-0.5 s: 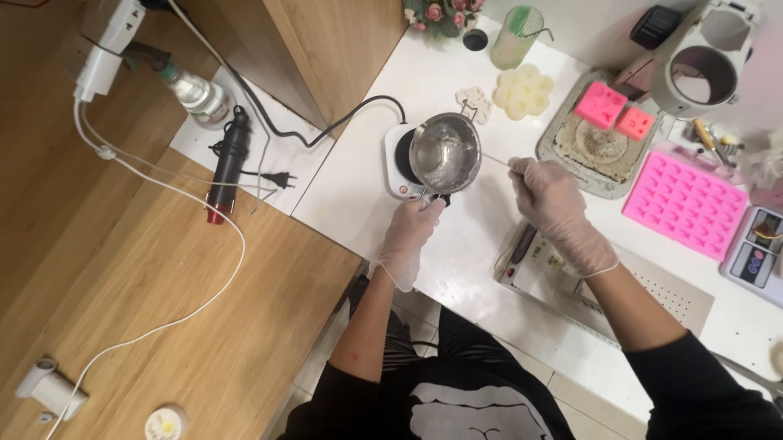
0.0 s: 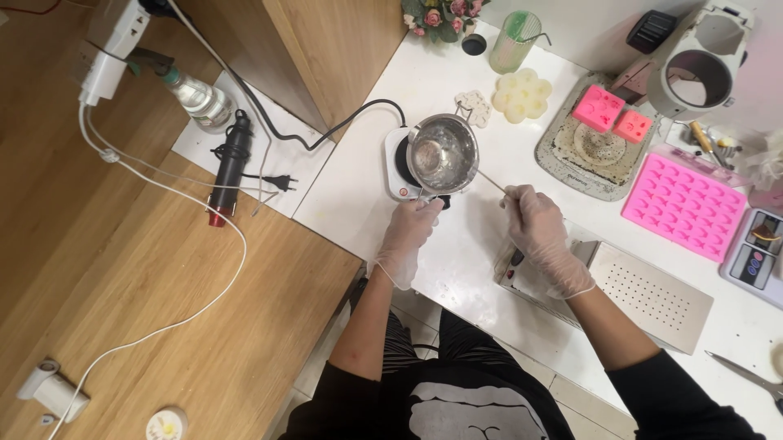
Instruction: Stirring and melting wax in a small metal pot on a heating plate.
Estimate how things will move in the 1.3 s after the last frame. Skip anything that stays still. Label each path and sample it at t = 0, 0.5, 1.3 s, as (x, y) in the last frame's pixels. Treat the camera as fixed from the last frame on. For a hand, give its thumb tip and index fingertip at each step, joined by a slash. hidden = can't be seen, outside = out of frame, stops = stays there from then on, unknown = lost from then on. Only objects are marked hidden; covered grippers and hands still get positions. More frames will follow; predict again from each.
thin metal stirring spoon: (492, 182) (488, 166) (450, 185)
left hand: (441, 201)/(436, 222) (440, 200)/(435, 219) (398, 224)/(402, 225)
right hand: (507, 199)/(511, 193) (502, 183)/(505, 177) (467, 199)/(470, 179)

